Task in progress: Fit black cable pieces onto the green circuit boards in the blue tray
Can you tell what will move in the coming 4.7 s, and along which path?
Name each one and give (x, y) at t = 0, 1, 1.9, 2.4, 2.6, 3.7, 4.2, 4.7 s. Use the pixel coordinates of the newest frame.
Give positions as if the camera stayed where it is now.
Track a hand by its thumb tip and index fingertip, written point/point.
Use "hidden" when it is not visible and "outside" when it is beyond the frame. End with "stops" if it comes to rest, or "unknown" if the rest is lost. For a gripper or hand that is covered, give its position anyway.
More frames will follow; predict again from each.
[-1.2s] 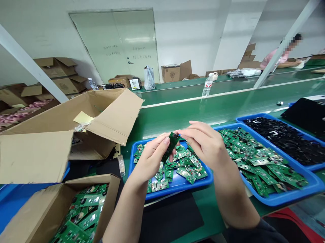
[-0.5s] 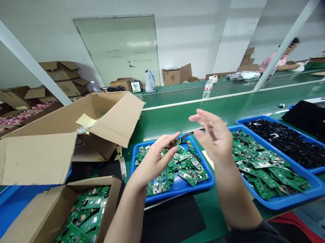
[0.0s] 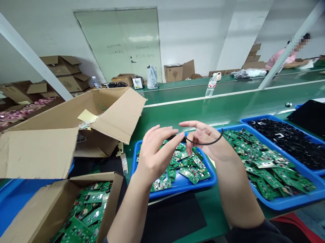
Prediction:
green circuit board: (175, 139) (184, 142) (175, 138) (178, 139) (179, 142) (189, 155) (181, 150) (176, 145)
thin black strip: (206, 143) (209, 159) (192, 152) (181, 139) (182, 140) (186, 147) (211, 136) (202, 142)
left hand: (173, 143)/(183, 137) (182, 147)/(188, 135) (178, 143)/(176, 130) (183, 149)/(177, 130) (184, 150)/(186, 132) (182, 147)/(189, 142) (174, 143)/(176, 133) (169, 140)/(168, 128)
right hand: (195, 127)/(182, 124) (188, 146)/(178, 132) (180, 141)/(178, 136) (181, 143)/(182, 144) (184, 144)/(185, 148) (187, 146)/(190, 150) (204, 140)/(209, 134) (193, 149)/(201, 141)

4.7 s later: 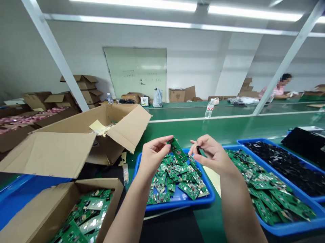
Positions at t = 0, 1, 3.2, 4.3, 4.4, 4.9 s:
green circuit board: (178, 151) (172, 147) hidden hidden hidden hidden
thin black strip: (199, 150) (192, 122) hidden (183, 135) (182, 135) (184, 133)
left hand: (173, 146)/(172, 137) (167, 140)/(165, 138) (157, 164)/(158, 156) (179, 160)/(182, 137) (178, 159)/(184, 141) (174, 143)/(176, 143)
right hand: (192, 155)/(198, 148) (179, 149)/(199, 122) (241, 147)/(258, 141) (181, 150)/(184, 130) (181, 150)/(184, 131) (185, 143)/(187, 128)

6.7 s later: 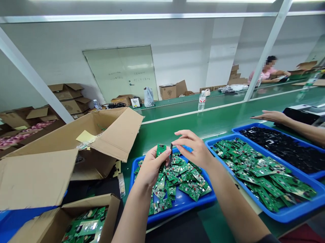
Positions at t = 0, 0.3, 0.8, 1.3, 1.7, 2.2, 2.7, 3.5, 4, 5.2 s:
left hand: (173, 149)/(167, 156) (171, 151)/(164, 160) (170, 147)/(167, 152) (164, 142)/(167, 152) (163, 144)/(167, 150) (168, 148)/(175, 149) (167, 153)/(175, 148) (167, 152)/(173, 148) stops
right hand: (179, 146)/(171, 146) (179, 143)/(172, 136) (170, 152)/(170, 157) (179, 152)/(182, 159) (177, 153)/(179, 160) (175, 155)/(176, 162) (174, 155)/(176, 163) (172, 155)/(174, 162) (171, 154)/(172, 159) (171, 154)/(171, 159)

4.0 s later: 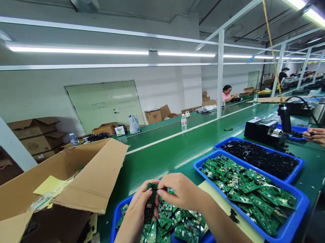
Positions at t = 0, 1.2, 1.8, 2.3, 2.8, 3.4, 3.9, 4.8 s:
right hand: (160, 192)/(162, 198) (160, 192)/(161, 197) (159, 191)/(161, 197) (159, 192)/(160, 197) (160, 193)/(162, 198) (162, 195)/(166, 206) (164, 194)/(167, 203) (164, 191)/(169, 201)

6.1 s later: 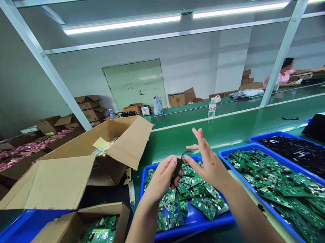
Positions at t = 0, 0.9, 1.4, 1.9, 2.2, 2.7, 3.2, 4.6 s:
green circuit board: (177, 169) (179, 164) (180, 161) (186, 165) (188, 168) (185, 169) (184, 164) (193, 171)
thin black strip: (186, 153) (190, 152) (188, 167) (193, 173) (196, 177) (188, 173) (185, 166) (194, 156)
left hand: (181, 157)/(184, 165) (187, 168)/(187, 156) (182, 166)/(181, 154) (184, 168)/(187, 157) (188, 173)/(191, 159) (187, 174)/(185, 158) (189, 173)/(183, 158) (189, 172)/(190, 154)
right hand: (189, 155)/(190, 133) (189, 161)/(189, 164) (195, 162)/(188, 157) (189, 168)/(183, 155) (192, 171)/(183, 158) (191, 167)/(188, 149) (191, 169)/(189, 171) (198, 157)/(194, 158)

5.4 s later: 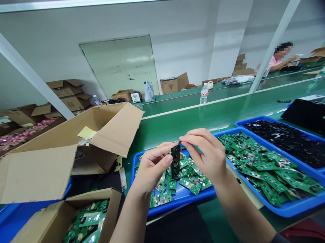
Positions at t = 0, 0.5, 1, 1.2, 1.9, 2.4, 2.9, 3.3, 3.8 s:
green circuit board: (175, 161) (176, 167) (167, 150) (169, 152) (172, 154) (173, 155) (172, 155) (169, 148) (164, 146)
thin black strip: (180, 142) (177, 153) (175, 146) (176, 152) (173, 151) (176, 156) (175, 154) (170, 145) (166, 144)
left hand: (174, 158)/(180, 145) (179, 163)/(184, 153) (170, 157)/(171, 142) (167, 154)/(173, 145) (166, 155)/(173, 146) (167, 157)/(176, 145) (167, 156)/(176, 144) (165, 151)/(171, 141) (166, 150)/(165, 139)
right hand: (184, 142)/(179, 142) (184, 148)/(171, 150) (184, 144)/(177, 139) (177, 146)/(180, 157) (173, 156)/(182, 161) (173, 153)/(182, 162) (173, 151)/(182, 160) (167, 149)/(171, 150) (170, 149)/(169, 148)

